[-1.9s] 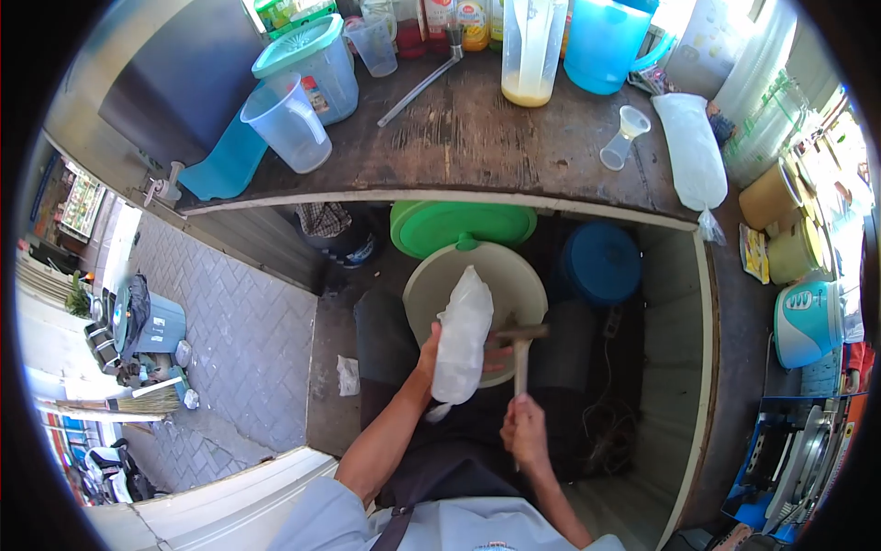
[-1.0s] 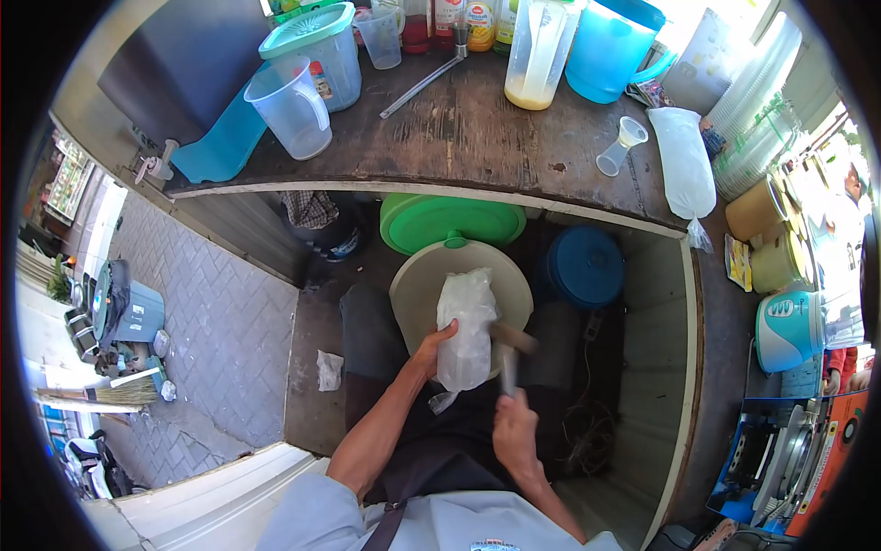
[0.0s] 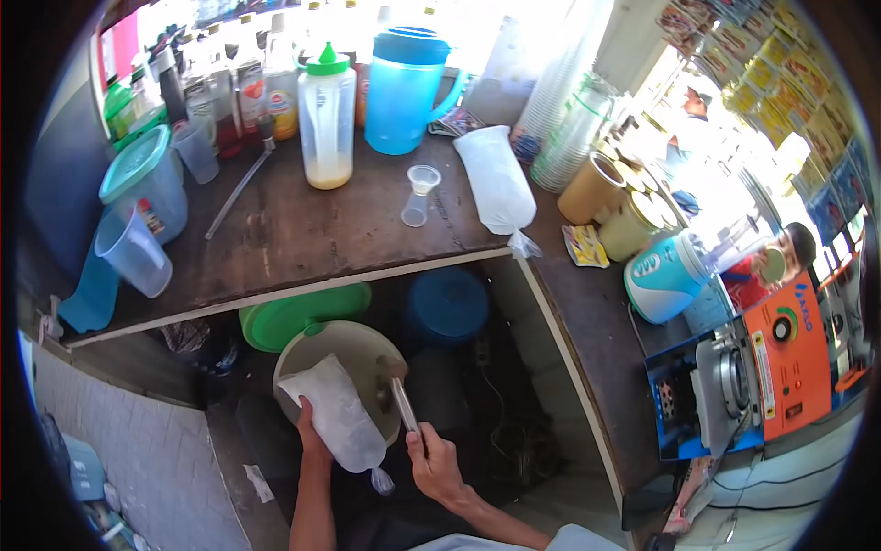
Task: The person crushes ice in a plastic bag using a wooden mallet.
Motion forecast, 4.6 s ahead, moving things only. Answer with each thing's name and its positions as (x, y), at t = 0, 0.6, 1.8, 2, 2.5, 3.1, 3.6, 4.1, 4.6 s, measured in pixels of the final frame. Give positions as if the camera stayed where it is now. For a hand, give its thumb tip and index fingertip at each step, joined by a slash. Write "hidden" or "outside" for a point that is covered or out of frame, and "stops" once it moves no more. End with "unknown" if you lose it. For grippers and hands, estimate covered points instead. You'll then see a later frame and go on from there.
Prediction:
clear plastic ice bag: (337, 413) (347, 409) (331, 403) (324, 407) (319, 390) (329, 392) stops
small mallet with shiny handle: (402, 401) (425, 418) (388, 403) (375, 411) (381, 431) (379, 429) (475, 433) (501, 435) (395, 395)
left hand: (305, 391)/(335, 375) (308, 387)/(341, 378) (287, 397)/(326, 381) (300, 407)/(333, 394) (298, 384)/(321, 376) (309, 389)/(331, 381) (312, 378)/(335, 372) stops
right hand: (413, 435)/(416, 444) (410, 446)/(417, 449) (360, 446)/(377, 438) (362, 443)/(383, 440) (379, 463)/(396, 465) (393, 452)/(400, 465) (455, 456)/(436, 462) (452, 457)/(434, 464) (376, 437)/(399, 434)

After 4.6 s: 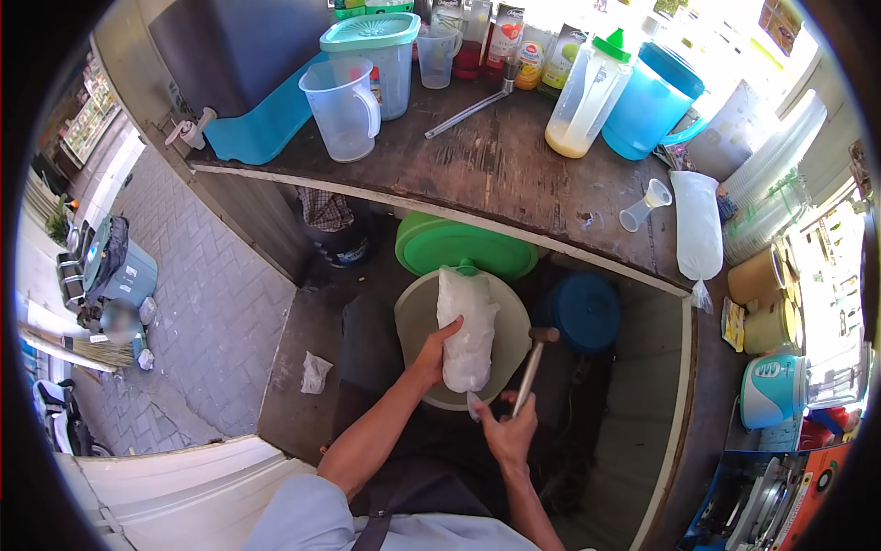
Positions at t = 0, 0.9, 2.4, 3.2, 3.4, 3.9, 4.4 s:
clear plastic ice bag: (468, 331) (460, 345) (459, 316) (465, 351) (463, 342) (460, 353) (474, 339)
small mallet with shiny handle: (531, 368) (566, 394) (502, 396) (518, 371) (521, 364) (575, 403) (521, 388)
left hand: (460, 316)/(478, 322) (460, 338)/(472, 341) (468, 329)/(462, 323) (461, 349)/(459, 350) (431, 344)/(459, 339) (445, 324)/(468, 327) (481, 327)/(466, 314)
right hand: (492, 397)/(510, 405) (548, 424)/(533, 434) (499, 427)/(494, 436) (472, 403)/(505, 399) (477, 394)/(496, 391) (556, 434)/(539, 438) (510, 421)/(509, 435)

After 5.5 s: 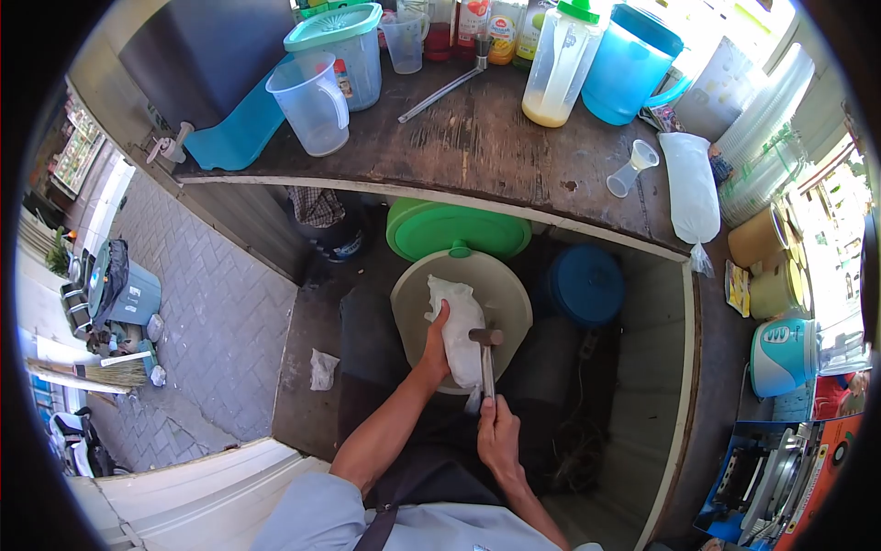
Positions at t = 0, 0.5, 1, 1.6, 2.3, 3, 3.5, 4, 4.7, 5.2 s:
clear plastic ice bag: (458, 331) (447, 332) (443, 324) (448, 344) (457, 347) (447, 342) (439, 350) (429, 350) (439, 352) (451, 341)
small mallet with shiny handle: (487, 369) (482, 370) (472, 355) (495, 364) (511, 369) (493, 355) (485, 365) (498, 352) (492, 351) (507, 335)
left hand: (444, 299)/(471, 304) (424, 304)/(455, 303) (411, 306)/(444, 296) (415, 322)/(450, 317) (426, 336)/(472, 336) (445, 336)/(446, 329) (440, 350)/(435, 337) (429, 350)/(427, 336) (440, 345)/(439, 338) (417, 354)/(416, 346)
right hand: (487, 400)/(487, 412) (482, 402)/(482, 419) (465, 383)/(463, 401) (488, 393)/(480, 409) (460, 399)/(488, 394) (460, 395)/(487, 391) (498, 389)/(489, 400) (500, 381)/(489, 397) (464, 384)/(483, 387) (474, 388)/(492, 352)

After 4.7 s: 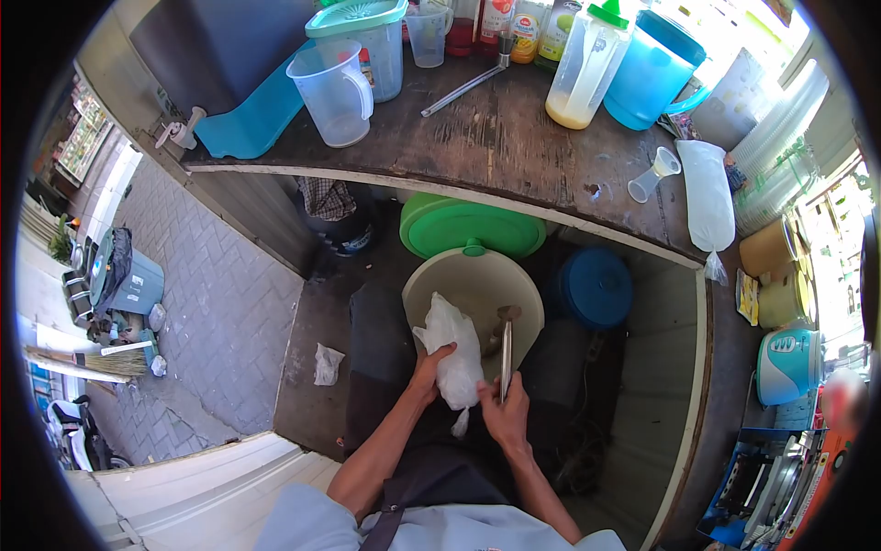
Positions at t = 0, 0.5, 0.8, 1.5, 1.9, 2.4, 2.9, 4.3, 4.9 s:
clear plastic ice bag: (452, 351) (467, 341) (478, 344) (475, 348) (471, 350) (456, 342) (455, 352) (451, 343) (469, 345)
small mallet with shiny handle: (507, 351) (522, 336) (518, 342) (513, 342) (512, 343) (498, 349) (464, 392) (509, 354) (509, 339)
left hand: (454, 344)/(452, 337) (433, 353)/(430, 345) (461, 314)/(448, 309) (456, 321)/(442, 316) (467, 336)/(442, 325) (478, 349)/(433, 327) (468, 356)/(444, 314) (465, 363)/(435, 329) (443, 303)/(449, 308)
right hand: (478, 384)/(497, 387) (488, 388)/(506, 352) (500, 374)/(505, 350) (496, 368)/(501, 354) (492, 372)/(500, 354) (482, 369)/(482, 358) (485, 399)/(496, 393) (473, 383)/(495, 375) (487, 383)/(501, 352)

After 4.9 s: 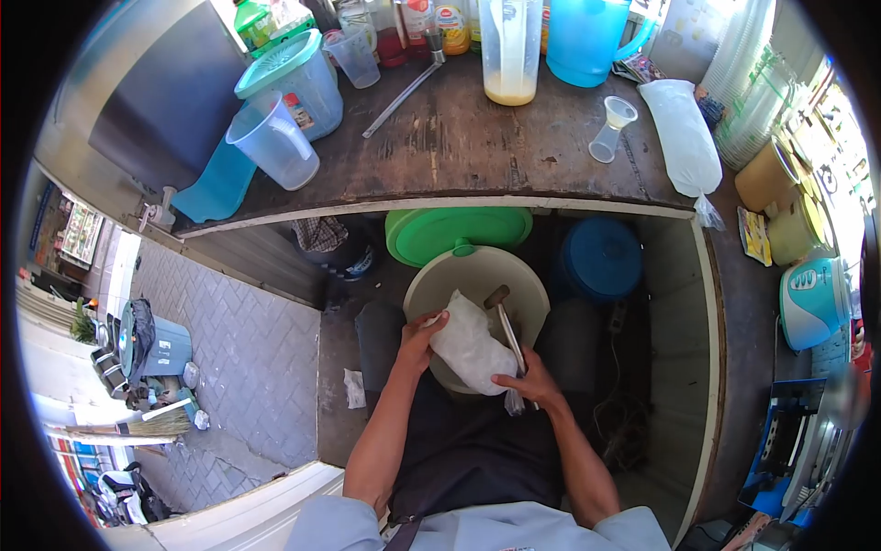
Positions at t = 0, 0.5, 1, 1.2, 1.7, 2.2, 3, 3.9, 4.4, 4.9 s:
clear plastic ice bag: (471, 346) (469, 349) (481, 342) (490, 339) (473, 338) (474, 351) (467, 364) (472, 358) stops
small mallet with shiny handle: (509, 332) (514, 328) (527, 325) (534, 326) (515, 330) (503, 339) (508, 349) (497, 328) (501, 341) (513, 341)
left hand: (436, 310)/(447, 313) (429, 339)/(437, 326) (429, 305)/(452, 311) (429, 320)/(463, 330) (438, 314)/(444, 307) (458, 315)/(459, 317) (446, 341)/(473, 334) (449, 335)/(471, 329) (457, 345)/(473, 339) (455, 333)/(475, 332)
right hand: (494, 381)/(506, 346) (492, 374)/(504, 345) (505, 359)/(510, 341) (516, 350)/(516, 337) (499, 362)/(503, 346) (486, 380)/(501, 347) (496, 378)/(504, 380) (504, 359)/(508, 364) (507, 366)/(509, 376) (473, 384)/(509, 372)

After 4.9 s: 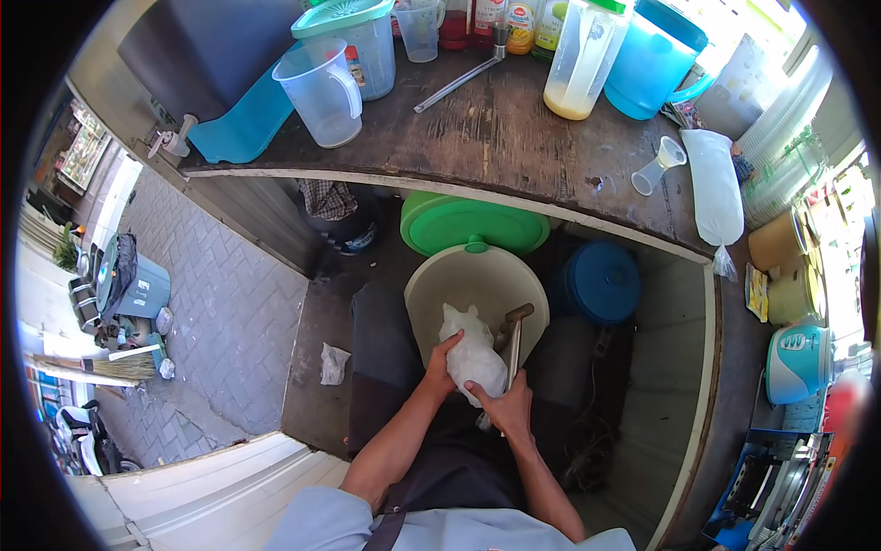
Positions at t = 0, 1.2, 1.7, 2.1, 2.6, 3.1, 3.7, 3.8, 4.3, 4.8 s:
clear plastic ice bag: (472, 355) (477, 334) (481, 328) (484, 328) (476, 326) (474, 324) (472, 330) (471, 324) (461, 333) (467, 324)
small mallet with shiny handle: (516, 347) (522, 328) (529, 319) (532, 318) (526, 319) (527, 320) (521, 318) (513, 317) (504, 338) (517, 331)
left hand: (457, 328)/(475, 331) (438, 296)/(433, 300) (442, 296)/(438, 298) (450, 291)/(449, 292) (440, 295)/(442, 295) (437, 290)/(433, 267) (432, 266)/(424, 264) (427, 261)/(421, 260) (407, 279)/(411, 273) (440, 272)/(409, 256)
right hand: (471, 383)/(506, 377) (518, 347)/(512, 346) (520, 336)/(512, 337) (526, 332)/(516, 331) (522, 334)/(511, 335) (515, 332)/(510, 339) (495, 363)/(511, 344) (494, 357)/(509, 344) (492, 357)/(499, 350) (508, 361)/(502, 347)

